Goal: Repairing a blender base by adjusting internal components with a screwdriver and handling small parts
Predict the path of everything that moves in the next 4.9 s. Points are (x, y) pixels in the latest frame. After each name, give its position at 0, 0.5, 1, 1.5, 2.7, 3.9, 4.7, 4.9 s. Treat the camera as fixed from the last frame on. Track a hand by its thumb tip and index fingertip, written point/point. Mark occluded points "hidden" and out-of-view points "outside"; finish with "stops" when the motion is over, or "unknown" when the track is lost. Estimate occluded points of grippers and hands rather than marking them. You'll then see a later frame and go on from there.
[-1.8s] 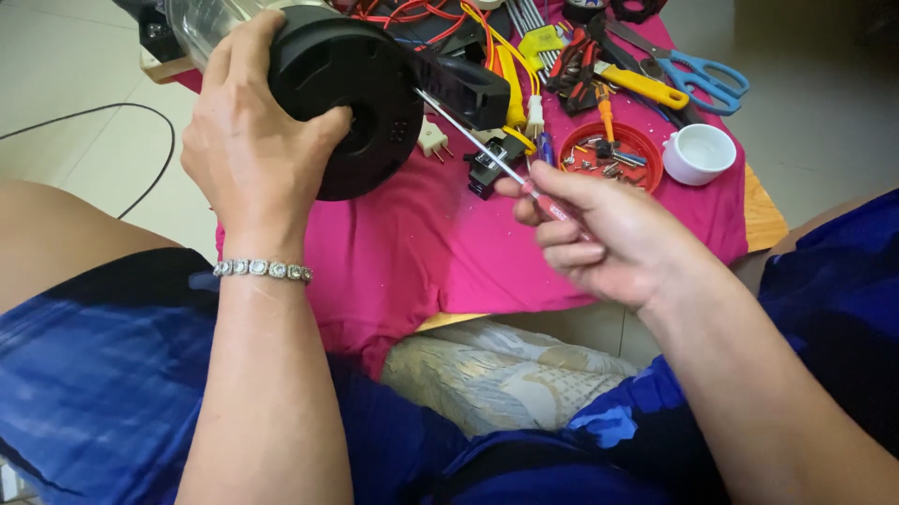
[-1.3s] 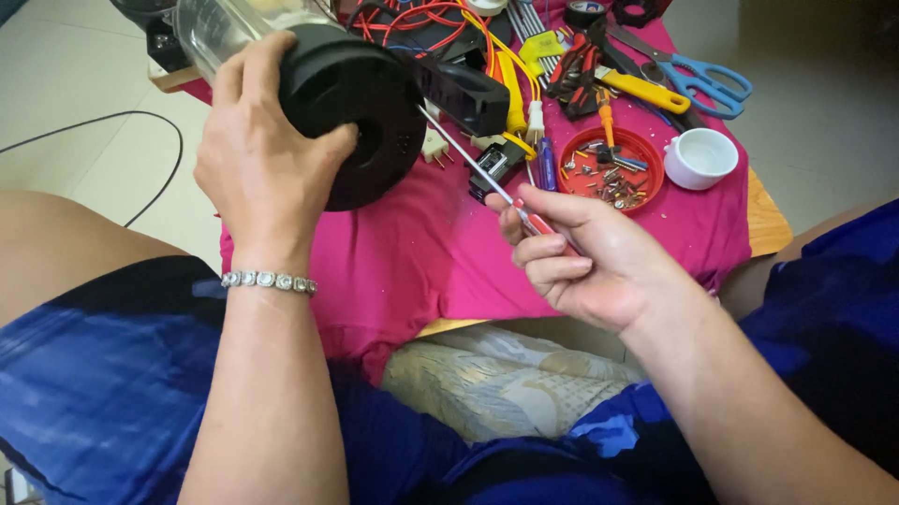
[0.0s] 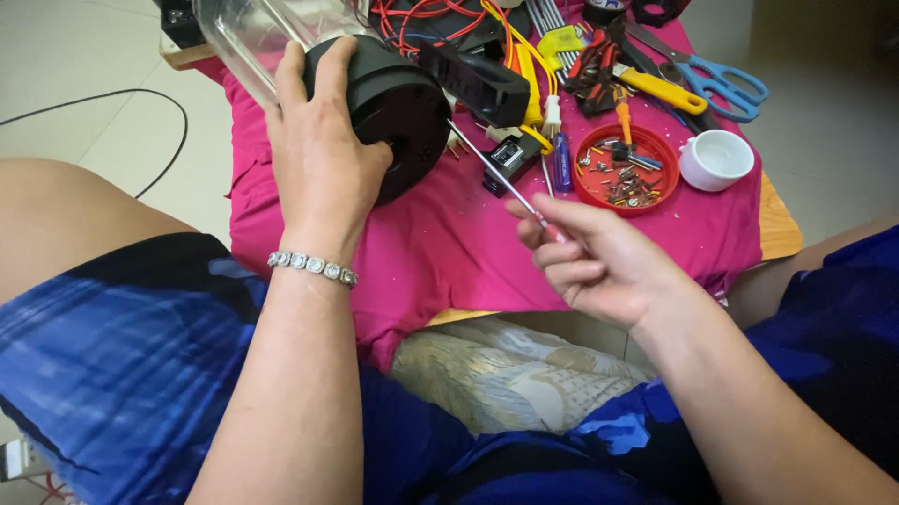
clear blender jar with black base: (351, 91) (355, 94) (353, 90) (355, 94) (353, 95) (355, 82) (273, 62) (247, 62)
long red-handled screwdriver: (521, 199) (524, 198) (527, 188) (528, 191) (524, 194) (518, 188) (493, 202) (487, 208)
left hand: (360, 157)/(347, 40) (361, 156)/(352, 41) (359, 152)/(346, 36) (361, 154)/(349, 41) (363, 164)/(351, 47) (357, 138)/(325, 30) (257, 68)/(154, 4) (229, 61)/(124, 16)
right hand: (545, 201)/(514, 208) (555, 198)/(525, 206) (561, 189)/(532, 199) (556, 194)/(528, 203) (559, 195)/(520, 201) (539, 201)/(516, 218) (506, 230)/(506, 244) (500, 233)/(498, 245)

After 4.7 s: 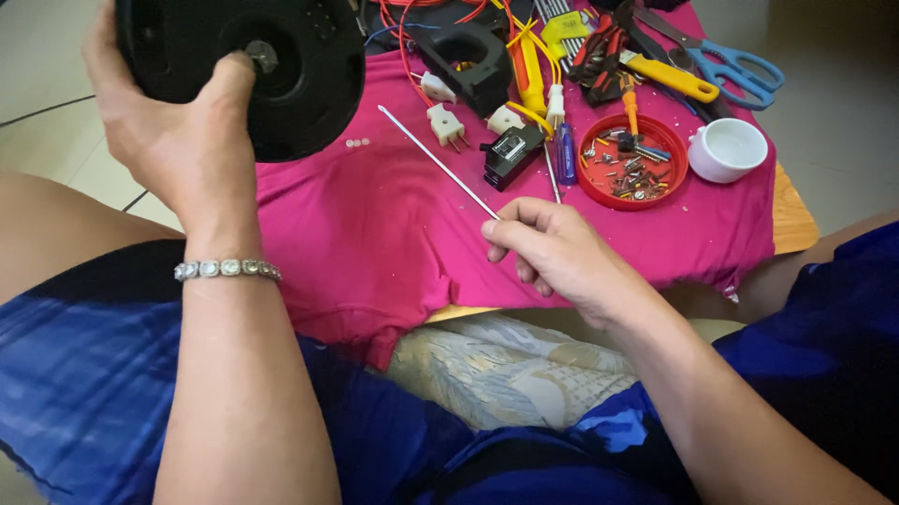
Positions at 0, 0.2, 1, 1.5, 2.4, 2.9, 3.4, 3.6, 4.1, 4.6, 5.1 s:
clear blender jar with black base: (246, 59) (220, 60) (201, 53) (222, 52) (237, 45) (225, 49) (253, 53) (255, 51) (253, 50) (245, 57) (244, 58)
long red-handled screwdriver: (478, 201) (471, 206) (478, 209) (442, 228) (484, 198) (474, 205) (474, 204) (476, 205) (475, 207) (487, 196) (441, 240)
left hand: (230, 66)/(115, 1) (202, 59)/(86, 14) (184, 53)/(100, 30) (210, 59)/(116, 41) (232, 63)/(131, 54) (243, 81)/(128, 78) (275, 89)/(160, 75) (273, 88)/(160, 74) (280, 87)/(167, 87) (271, 91)/(179, 110) (267, 89)/(181, 111)
right hand: (492, 229)/(492, 243) (486, 232)/(484, 245) (489, 234)/(487, 245) (453, 246)/(439, 235) (491, 219)/(484, 206) (482, 226)/(476, 213) (484, 225)/(477, 212) (484, 227)/(478, 214) (483, 226)/(477, 215) (494, 211)/(480, 199) (456, 237)/(429, 247)

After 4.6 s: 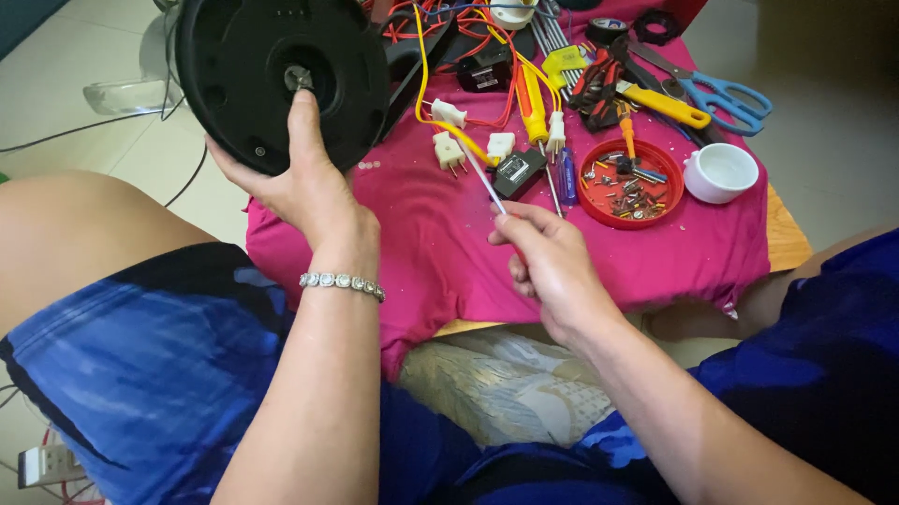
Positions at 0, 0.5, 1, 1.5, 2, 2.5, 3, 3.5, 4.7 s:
clear blender jar with black base: (278, 79) (277, 80) (262, 76) (247, 63) (247, 65) (245, 66) (270, 78) (305, 88) (335, 103)
long red-handled screwdriver: (500, 208) (457, 249) (471, 233) (473, 235) (484, 232) (510, 212) (483, 237) (476, 224) (506, 187)
left hand: (302, 109)/(214, 126) (299, 108)/(215, 128) (284, 101)/(207, 118) (267, 88)/(195, 95) (267, 87)/(194, 97) (263, 88)/(190, 98) (291, 110)/(220, 133) (350, 139)/(262, 150) (418, 157)/(313, 159)
right hand: (507, 222)/(493, 211) (472, 245)/(445, 255) (479, 240)/(461, 243) (479, 242)/(464, 246) (491, 240)/(477, 242) (519, 224)/(504, 224) (486, 260)/(480, 236) (478, 240)/(473, 217) (508, 199)/(505, 186)

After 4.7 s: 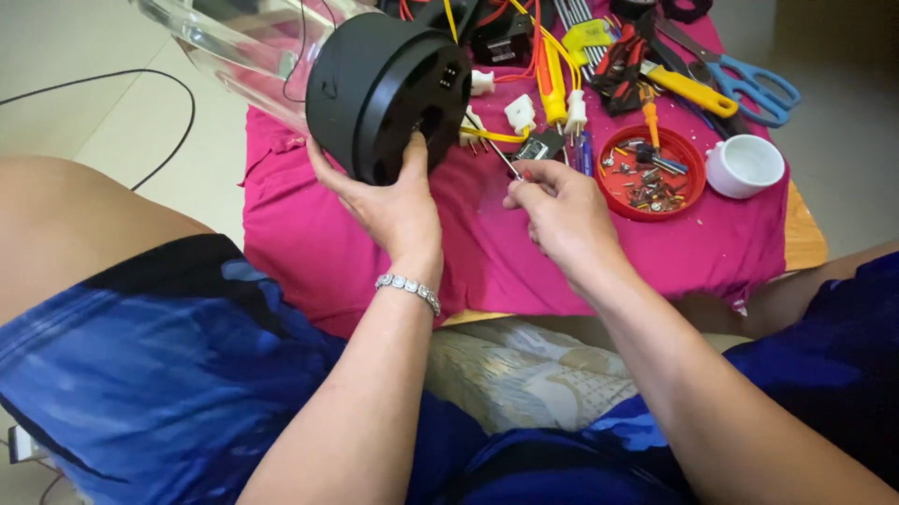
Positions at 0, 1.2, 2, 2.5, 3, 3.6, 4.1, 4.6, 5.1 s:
clear blender jar with black base: (337, 77) (265, 136) stops
long red-handled screwdriver: (515, 174) (696, 182) (662, 202) (653, 204) (654, 188) (644, 208) (651, 206) (649, 213) (635, 218)
round red tray of screws: (650, 173) (655, 206) (597, 226) (580, 227) (591, 226) (583, 238) (582, 233) (585, 239) (570, 249)
left hand: (423, 139)/(312, 137) (633, 253)/(603, 226) (544, 224)/(541, 189) (529, 218)/(529, 192) (523, 213)/(528, 199) (524, 223)/(528, 209) (530, 227)/(534, 222) (533, 234)/(531, 223) (535, 230)/(550, 211)
right hand: (517, 187)/(514, 173) (688, 203)/(683, 199) (642, 226)/(658, 214) (626, 222)/(634, 215) (649, 190)/(638, 205) (632, 219)/(631, 220) (634, 220)/(646, 234) (632, 240)/(644, 232) (613, 245)/(631, 236)

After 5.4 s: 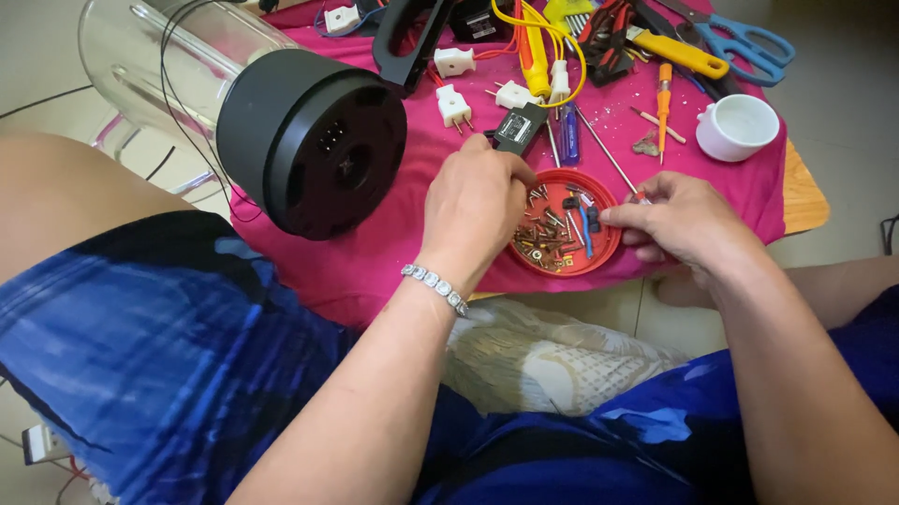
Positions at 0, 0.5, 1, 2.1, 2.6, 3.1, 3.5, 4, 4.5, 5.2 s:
long red-handled screwdriver: (635, 191) (633, 190) (631, 191) (628, 196) (631, 198) (628, 194) (626, 195) (623, 197) (654, 186) (643, 191)
left hand: (511, 184)/(526, 188) (519, 186)/(530, 181) (543, 199)/(548, 199) (518, 150)/(540, 153) (545, 182)/(546, 184) (540, 186)/(540, 188) (534, 183)/(531, 183) (549, 194)/(542, 190) (494, 123)/(508, 118) (524, 165)/(518, 166)
right hand: (608, 217)/(624, 214) (606, 216)/(622, 213) (605, 216)/(621, 216) (605, 221)/(622, 219) (606, 221)/(628, 215) (604, 218)/(625, 214) (602, 217)/(625, 214) (599, 217)/(622, 215) (653, 204)/(666, 221) (650, 206)/(655, 223)

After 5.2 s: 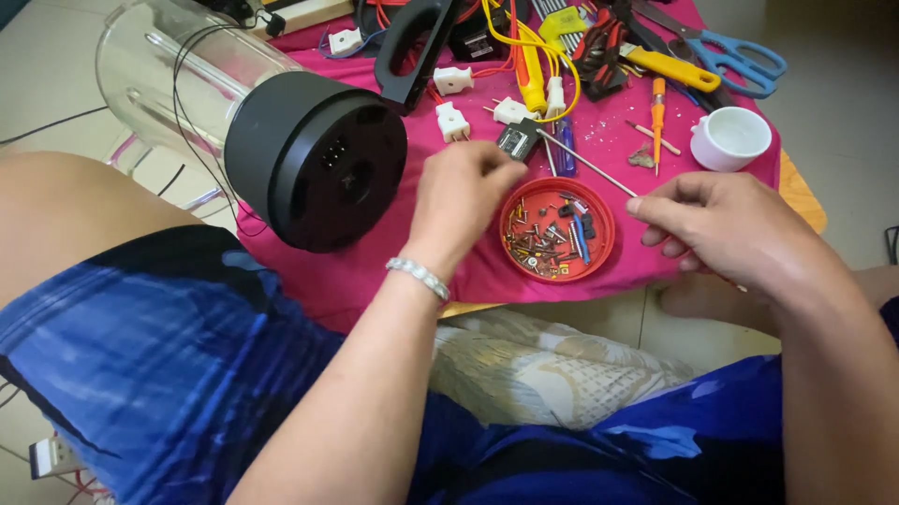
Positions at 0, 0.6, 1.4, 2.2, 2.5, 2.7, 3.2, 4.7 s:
long red-handled screwdriver: (632, 194) (631, 196) (624, 195) (622, 197) (621, 197) (621, 197) (620, 199) (615, 189)
round red tray of screws: (558, 230) (558, 230) (558, 230) (558, 230) (558, 230) (558, 230) (558, 230) (558, 201)
left hand: (514, 171)/(509, 172) (503, 208)/(510, 210) (550, 188)/(552, 185) (500, 213)/(503, 212) (501, 183)/(512, 179) (510, 193)/(521, 194) (540, 181)/(542, 159) (507, 163)/(511, 166)
right hand: (639, 207)/(645, 225) (637, 209)/(642, 227) (630, 210)/(636, 226) (624, 211)/(632, 228) (624, 212)/(631, 227) (624, 210)/(631, 227) (626, 215)/(631, 231) (599, 216)/(597, 214)

